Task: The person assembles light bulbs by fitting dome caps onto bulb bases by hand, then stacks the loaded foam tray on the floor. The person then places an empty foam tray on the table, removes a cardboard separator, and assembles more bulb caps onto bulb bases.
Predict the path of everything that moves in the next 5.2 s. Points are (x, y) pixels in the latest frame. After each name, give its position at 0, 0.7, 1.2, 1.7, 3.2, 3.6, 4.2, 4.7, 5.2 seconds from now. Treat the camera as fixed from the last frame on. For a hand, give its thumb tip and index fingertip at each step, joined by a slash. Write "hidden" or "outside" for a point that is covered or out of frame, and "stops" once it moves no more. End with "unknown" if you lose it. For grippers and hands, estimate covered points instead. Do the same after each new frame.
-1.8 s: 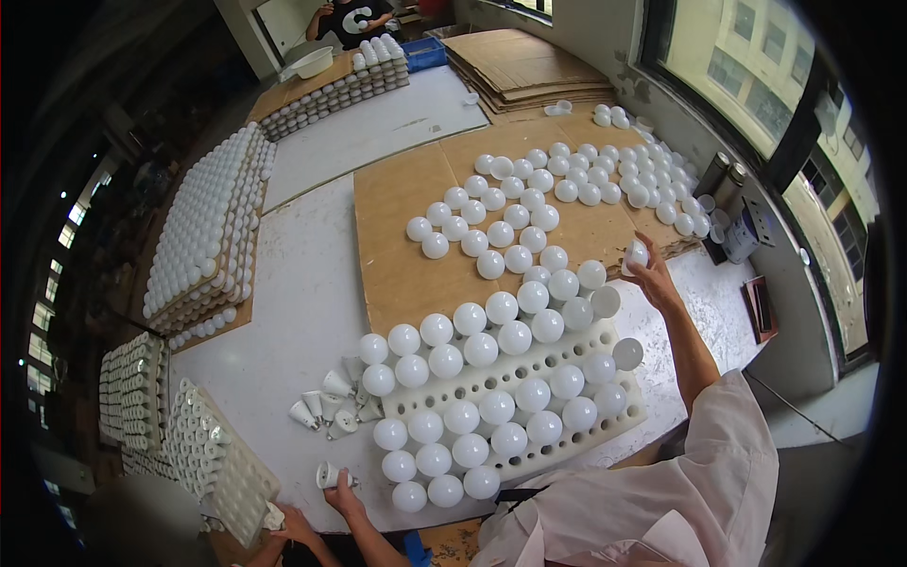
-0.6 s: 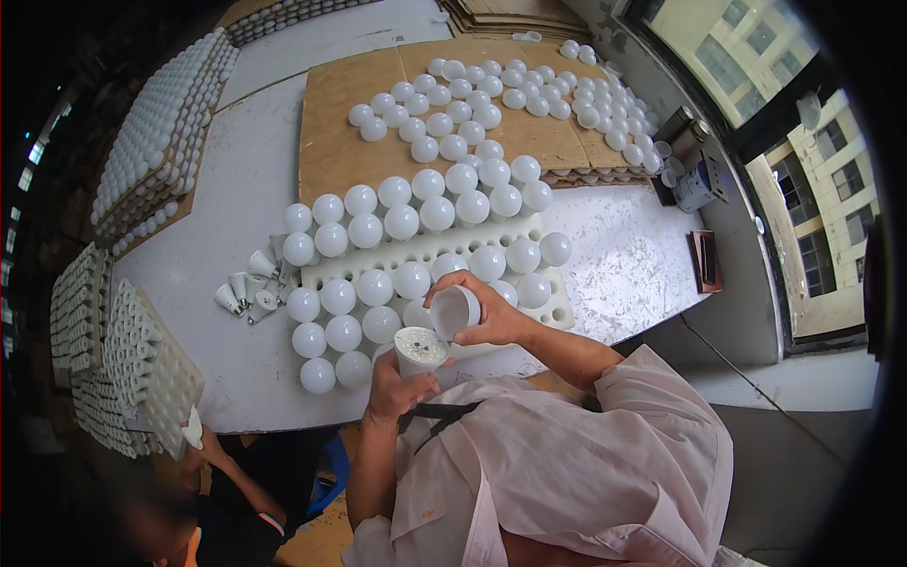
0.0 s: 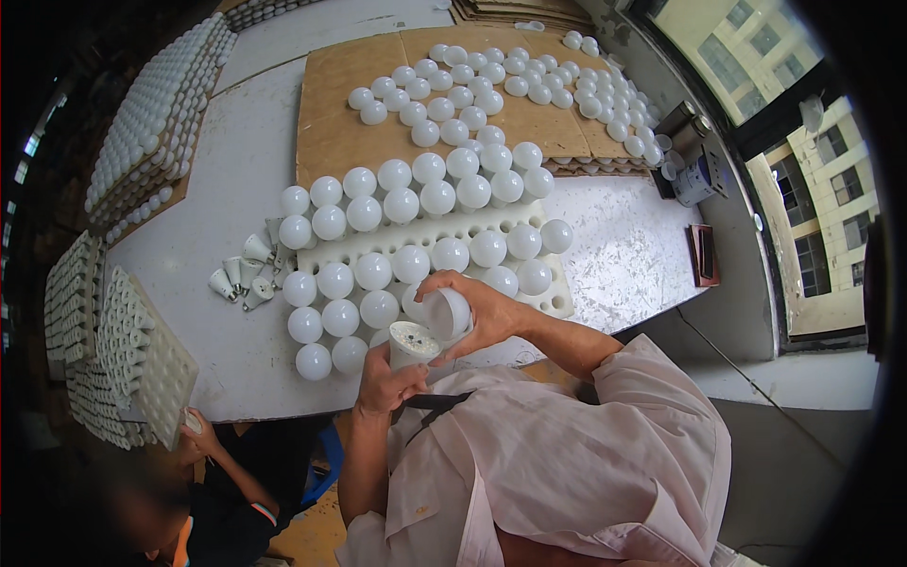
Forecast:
white dome cap: (445, 315) (439, 371) (440, 380) (439, 380) (433, 342) (427, 337) stops
white bulb base: (411, 346) (415, 376) (416, 381) (419, 383) hidden hidden hidden hidden hidden
white dome cap: (490, 137) (490, 137) (490, 137) (490, 137) (490, 137) (490, 137) (496, 136) (475, 209) (451, 291)
white bulb base: (259, 292) (259, 292) (259, 292) (259, 292) (259, 292) (259, 292) (245, 353) (349, 308) (408, 333)
left hand: (421, 368)/(425, 352) (430, 387)/(430, 380) (436, 385)/(432, 369) (441, 382)/(431, 368) (274, 347)/(269, 340) (272, 309)/(254, 291) (253, 362)/(248, 357) (359, 349)/(354, 307) (418, 358)/(418, 326)
right hand: (445, 357)/(422, 295) (437, 391)/(408, 348) (442, 393)/(408, 359) (447, 390)/(411, 367) (440, 359)/(422, 346) (486, 245)/(478, 220) (484, 147)/(496, 132) (481, 219)/(468, 179) (472, 308)/(429, 261)

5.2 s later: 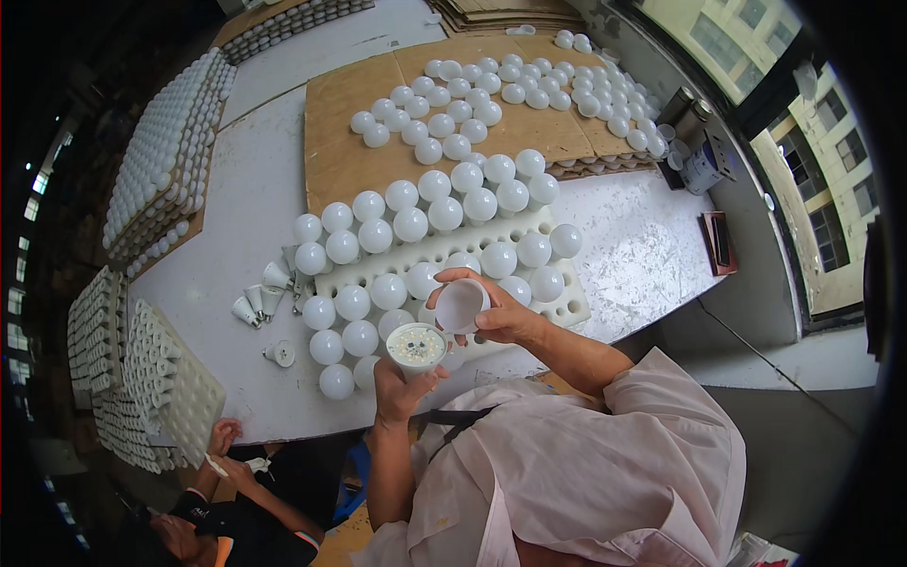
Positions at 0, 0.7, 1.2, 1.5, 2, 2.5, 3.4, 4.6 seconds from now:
white dome cap: (461, 306) (446, 335) (453, 373) (455, 382) (473, 402) (452, 319) (485, 341) (485, 341)
white bulb base: (417, 350) (407, 365) (423, 384) (422, 384) (435, 404) (431, 353) hidden hidden
white bulb base: (281, 353) (281, 353) (281, 353) (281, 353) (281, 353) (281, 353) (281, 353) (306, 487)
left hand: (432, 373)/(432, 342) (426, 385)/(424, 363) (446, 399)/(434, 381) (449, 390)/(438, 379) (464, 407)/(451, 388) (425, 335)/(447, 341) (291, 339)/(273, 316) (342, 443)/(332, 438)
right hand: (480, 321)/(438, 278) (458, 370)/(417, 314) (467, 400)/(422, 359) (465, 402)/(419, 371) (458, 411)/(442, 405) (450, 358)/(435, 303) (501, 328)/(489, 305) (513, 86)/(507, 79)

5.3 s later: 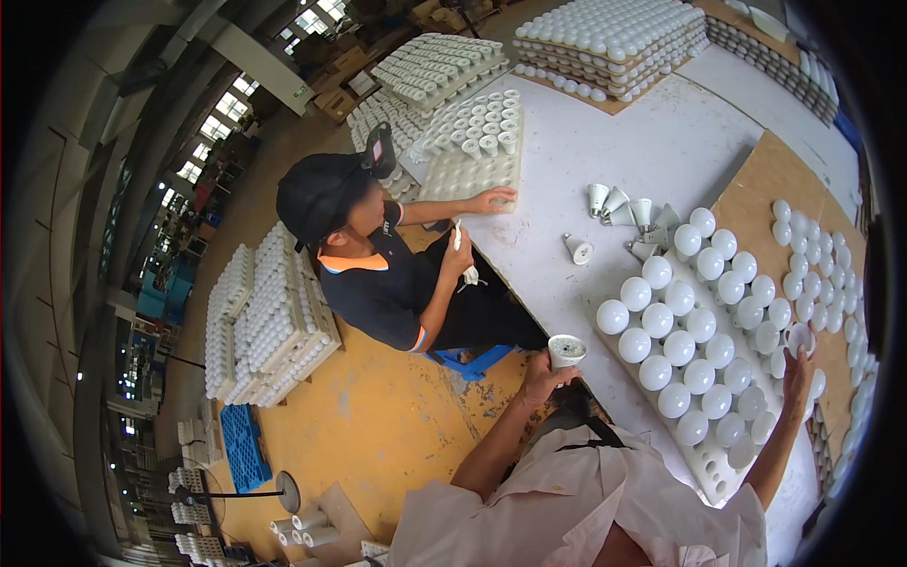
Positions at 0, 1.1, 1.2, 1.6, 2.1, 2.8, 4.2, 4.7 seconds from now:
white dome cap: (799, 340) (752, 367) (745, 370) (733, 370) (722, 372) (686, 368) (616, 400) (623, 416)
white bulb base: (565, 353) (609, 364) (610, 364) (608, 370) (615, 369) (612, 371) (605, 387) (613, 398)
left hand: (573, 371)/(576, 353) (610, 386)/(616, 369) (610, 387)/(615, 371) (609, 391)/(615, 374) (614, 393)/(620, 377) (609, 399)/(617, 380) (596, 417)/(597, 399) (610, 429)/(620, 402)
right hand: (803, 347)/(809, 325) (743, 381)/(760, 343) (735, 384)/(755, 345) (724, 384)/(739, 346) (711, 387)/(728, 348) (667, 395)/(685, 345) (605, 424)/(614, 370) (608, 427)/(612, 393)

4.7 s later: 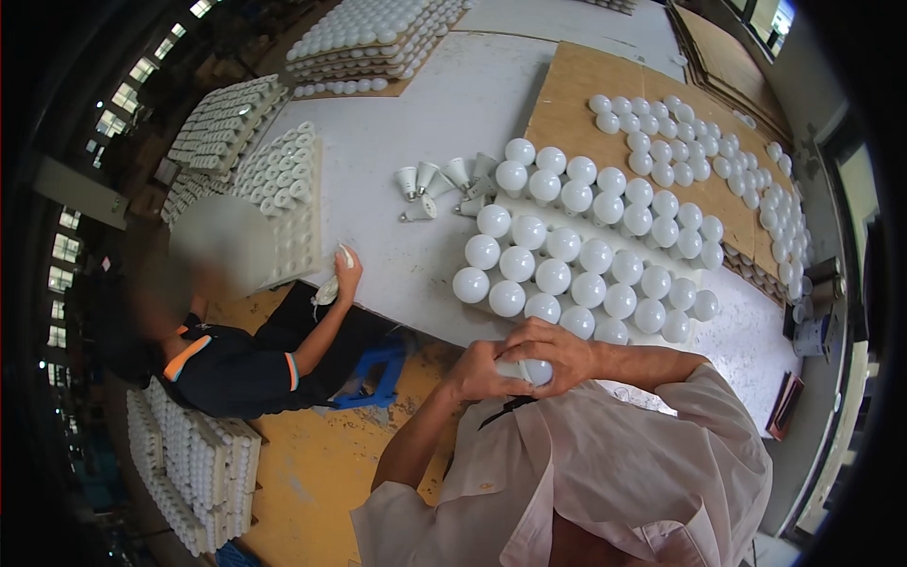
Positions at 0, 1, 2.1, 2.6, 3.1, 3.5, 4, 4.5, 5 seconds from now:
white dome cap: (534, 370) (546, 349) (528, 325) (526, 330) (535, 350) (569, 369) (641, 351) stops
white bulb base: (509, 369) (521, 353) (510, 341) (505, 338) (514, 355) hidden hidden hidden hidden
white bulb base: (419, 210) (419, 210) (419, 210) (419, 210) (419, 210) (419, 210) (419, 210) (419, 210) (437, 227)
left hand: (530, 389)/(524, 358) (543, 357)/(540, 358) (526, 330)/(524, 332) (525, 342)/(514, 340) (532, 354)/(524, 358) (565, 370)/(551, 375) (578, 371)/(579, 356) (414, 235)/(404, 219) (437, 243)/(426, 227)
right hand: (526, 388)/(509, 359) (531, 362)/(516, 336) (523, 357)/(516, 302) (519, 361)/(513, 315) (519, 374)/(514, 341) (554, 383)/(560, 363) (628, 361)/(641, 346) (655, 319)/(664, 307) (675, 199)/(679, 178)

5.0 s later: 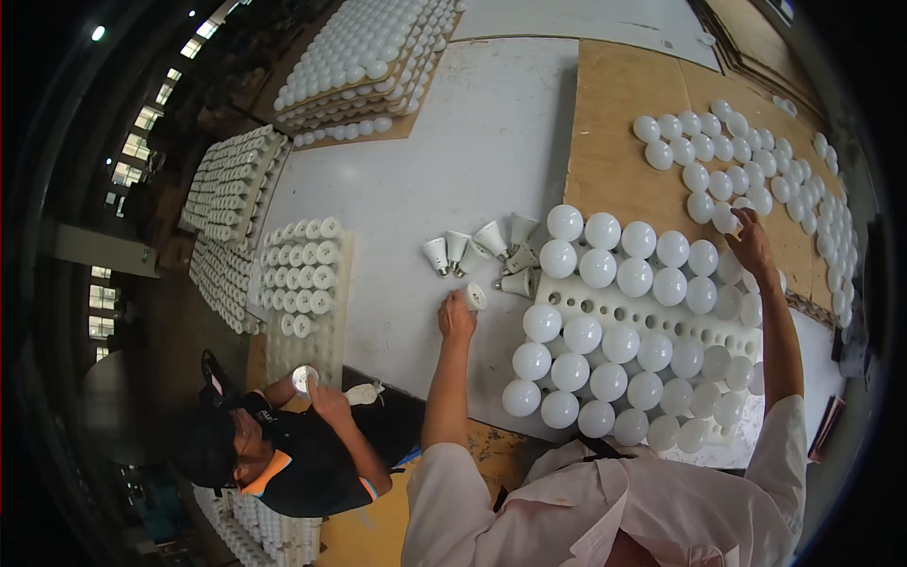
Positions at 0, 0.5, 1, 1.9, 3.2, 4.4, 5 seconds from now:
white dome cap: (726, 218) (760, 224) (663, 410) (617, 464) (653, 515) (751, 408) (751, 408)
white bulb base: (472, 298) (441, 358) (546, 447) (568, 470) (627, 506) hidden hidden
left hand: (474, 313)/(460, 299) (456, 365)/(447, 347) (551, 473)/(554, 435) (569, 494)/(573, 468) (627, 519)/(621, 502) (674, 470)/(678, 453) (792, 440)/(790, 421)
right hand: (730, 238)/(733, 212) (762, 223)/(761, 201) (645, 437)/(657, 378) (600, 484)/(597, 435) (623, 519)/(629, 506) (783, 422)/(797, 415) (817, 430)/(822, 425)

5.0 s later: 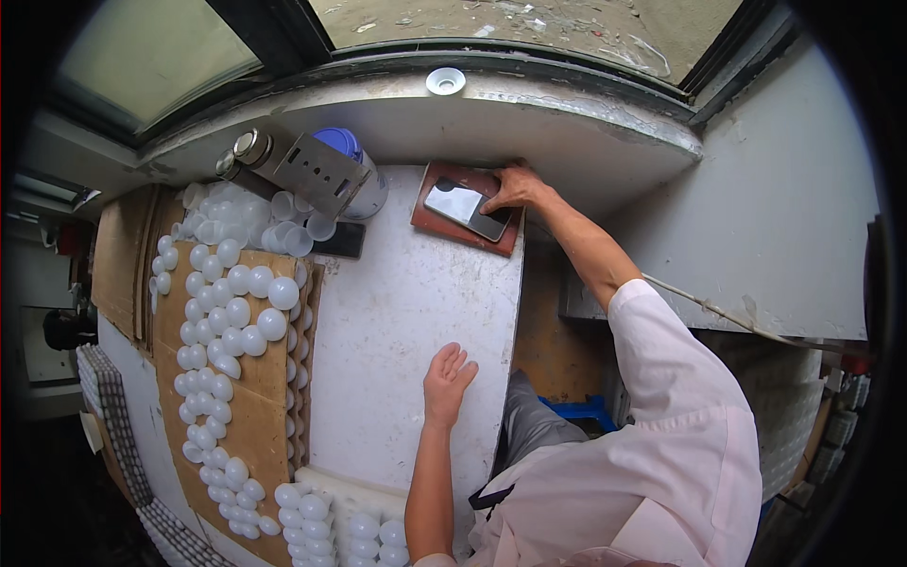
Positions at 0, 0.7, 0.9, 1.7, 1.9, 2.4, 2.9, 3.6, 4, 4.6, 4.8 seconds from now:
white dome cap: (268, 524) (268, 524) (268, 524) (268, 524) (268, 524) (268, 524) (268, 524) (265, 510) (331, 562) outside outside
brown notebook with black phone: (468, 208) (466, 231) (468, 261) (349, 523) outside outside outside outside stops
left hand: (473, 366)/(454, 346) (455, 253)/(447, 265) (469, 274)/(463, 291) (372, 520)/(347, 497) outside outside outside outside outside outside outside
right hand: (488, 215)/(488, 178) (480, 234)/(500, 207) (485, 258)/(496, 241) (388, 489)/(358, 442) (383, 562)/(352, 529) outside outside (277, 513)/(252, 501) outside/(312, 535) outside outside

